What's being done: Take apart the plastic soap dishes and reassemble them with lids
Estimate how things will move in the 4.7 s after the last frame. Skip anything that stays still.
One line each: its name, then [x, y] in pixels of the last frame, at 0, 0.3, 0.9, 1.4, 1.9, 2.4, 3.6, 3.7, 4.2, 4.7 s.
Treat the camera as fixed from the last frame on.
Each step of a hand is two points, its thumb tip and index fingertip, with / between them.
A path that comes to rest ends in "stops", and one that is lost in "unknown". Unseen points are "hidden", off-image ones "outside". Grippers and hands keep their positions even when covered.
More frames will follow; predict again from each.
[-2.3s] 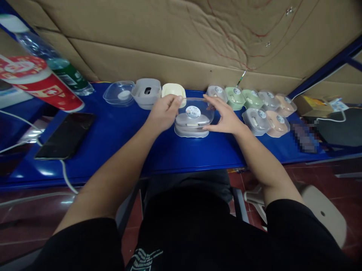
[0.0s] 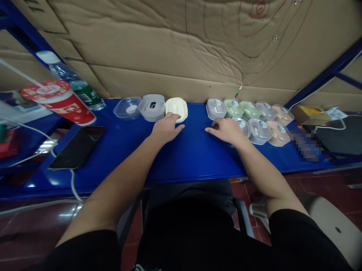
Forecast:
cream soap dish base: [176, 108] [176, 110] [192, 137] [191, 142] [188, 146] [188, 146] [188, 146] [188, 146] hidden hidden
gray slotted soap dish tray: [152, 105] [152, 105] [152, 105] [152, 106] [187, 121] [193, 138] [188, 135] stops
clear soap dish lid with round sticker: [128, 108] [128, 108] [128, 108] [128, 108] [128, 108] [128, 108] [132, 92] [140, 86] [190, 127] [188, 133]
left hand: [182, 125]/[180, 119] [177, 124]/[178, 124] [181, 126]/[178, 128] [159, 114]/[152, 109] [176, 109]/[174, 112] [182, 128]/[178, 131] [137, 94]/[126, 93] [145, 90]/[135, 86] [182, 115]/[182, 122] [182, 120]/[178, 129]
right hand: [205, 129]/[212, 129] [202, 130]/[206, 127] [198, 133]/[196, 128] [198, 134]/[196, 127] [200, 137]/[202, 105] [206, 150]/[195, 129] [207, 131]/[198, 121] [206, 129]/[199, 114] [199, 143]/[196, 118] [197, 151]/[195, 127]

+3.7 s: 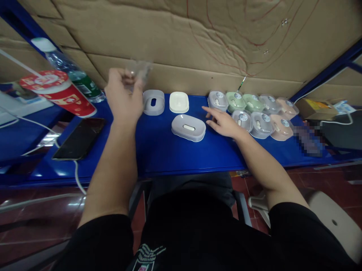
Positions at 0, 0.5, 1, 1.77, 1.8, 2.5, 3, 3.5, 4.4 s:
gray slotted soap dish tray: [188, 127] [188, 127] [189, 129] [193, 128] [193, 128] [197, 115] [196, 102] stops
clear soap dish lid with round sticker: [139, 75] [191, 120] [189, 125] [193, 125] [192, 125] [198, 111] [196, 99] stops
cream soap dish base: [179, 102] [179, 102] [179, 102] [177, 102] [177, 102] [169, 109] [173, 117] [189, 129] [192, 129]
left hand: [144, 81]/[133, 76] [182, 107]/[183, 115] [183, 112]/[179, 122] [178, 111]/[181, 107] [178, 113]/[181, 108] [177, 121]/[175, 116] [189, 133]/[186, 129] [176, 132]/[186, 137] [163, 116]/[154, 111]
right hand: [207, 122]/[200, 107] [200, 136]/[196, 111] [198, 144]/[196, 120] [200, 143]/[205, 123] [200, 142]/[206, 123] [205, 129]/[199, 111] [198, 127]/[194, 113] [201, 127]/[195, 120] [199, 131]/[198, 123]

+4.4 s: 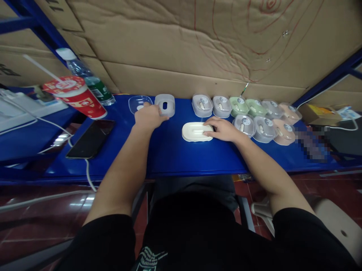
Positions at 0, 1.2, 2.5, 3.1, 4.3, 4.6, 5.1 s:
gray slotted soap dish tray: [165, 105] [198, 128] [194, 129] [194, 129] [213, 131] [217, 131] [221, 127]
clear soap dish lid with round sticker: [140, 104] [140, 104] [181, 96] [195, 121] [213, 127] [217, 127] [221, 123]
left hand: [169, 119]/[160, 114] [188, 123]/[184, 126] [176, 99]/[169, 96] [186, 114]/[184, 118] [203, 138]/[201, 137] [199, 132]/[196, 129] [201, 119]/[192, 115]
right hand: [203, 134]/[202, 126] [209, 142]/[204, 117] [204, 135]/[207, 107] [206, 133]/[205, 110] [211, 128]/[204, 126] [214, 129]/[209, 129] [212, 133]/[203, 133]

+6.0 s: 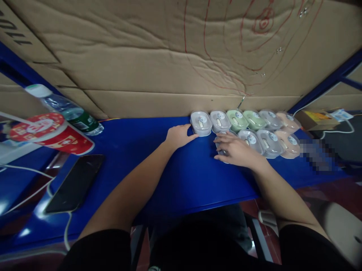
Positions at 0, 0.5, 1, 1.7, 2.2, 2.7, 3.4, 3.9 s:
gray slotted soap dish tray: [201, 124] [202, 125] [199, 127] [188, 144] [189, 148] [187, 144] [188, 136] [189, 138]
clear soap dish lid with round sticker: [201, 122] [202, 123] [199, 125] [186, 143] [185, 136] [158, 136] [127, 135] [127, 135]
left hand: [198, 135]/[190, 128] [198, 133]/[189, 125] [184, 140]/[180, 134] [182, 142]/[178, 130] [169, 131]/[170, 123] unknown
right hand: [215, 158]/[216, 154] [213, 155]/[212, 148] [188, 144]/[192, 121] [190, 151]/[187, 135] [195, 148]/[196, 122] [189, 157]/[188, 139] [188, 147]/[188, 134] [189, 145]/[192, 134]

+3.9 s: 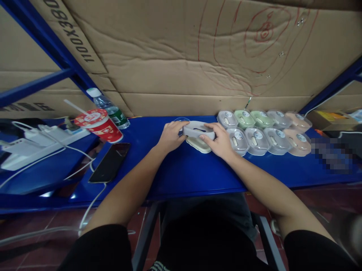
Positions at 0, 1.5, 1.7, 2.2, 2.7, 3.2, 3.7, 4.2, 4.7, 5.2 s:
cream soap dish base: [199, 144] [198, 140] [197, 139] [196, 139] [193, 142] [192, 127] [193, 123] [193, 126] stops
gray slotted soap dish tray: [199, 130] [174, 149] [174, 149] [174, 133] [171, 122] stops
gray slotted soap dish tray: [238, 142] [238, 142] [238, 142] [238, 142] [238, 142] [238, 142] [238, 142] [238, 142] [235, 145] [228, 148]
clear soap dish lid with round sticker: [238, 139] [238, 139] [238, 139] [238, 139] [238, 139] [238, 139] [238, 139] [238, 139] [235, 141] [219, 138]
left hand: [186, 135]/[189, 123] [173, 118]/[173, 121] [179, 125]/[175, 129] [185, 148]/[189, 144] [182, 136]/[183, 130] [182, 133]/[170, 126] [178, 134]/[171, 129] [177, 133]/[171, 131] [180, 134]/[172, 131] [183, 136]/[175, 127]
right hand: [198, 135]/[201, 127] [199, 141]/[197, 132] [199, 145]/[195, 139] [194, 150]/[199, 140] [199, 156]/[193, 143] [194, 144]/[192, 134] [192, 144]/[193, 130] [199, 139]/[201, 126] [213, 137]/[219, 121] [205, 145]/[202, 129]

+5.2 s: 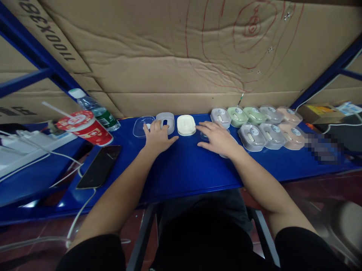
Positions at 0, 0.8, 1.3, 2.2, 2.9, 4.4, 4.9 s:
cream soap dish base: hidden hidden hidden hidden [208, 153] [196, 146] [189, 149]
gray slotted soap dish tray: [222, 146] [229, 142] [222, 144] [221, 145] [200, 138] [164, 120] [168, 118]
clear soap dish lid with round sticker: [212, 136] [190, 127] [143, 122] stops
left hand: [177, 136]/[169, 127] [184, 128]/[184, 121] [132, 119]/[134, 118] [148, 133]/[146, 133] [193, 146]/[190, 128] [168, 131]/[170, 126] [172, 129]/[175, 123]
right hand: [200, 144]/[196, 127] [198, 129]/[193, 122] [212, 132]/[216, 123] [205, 141]/[206, 127] [194, 146]/[192, 127] [198, 147]/[198, 142] [199, 162]/[200, 157]

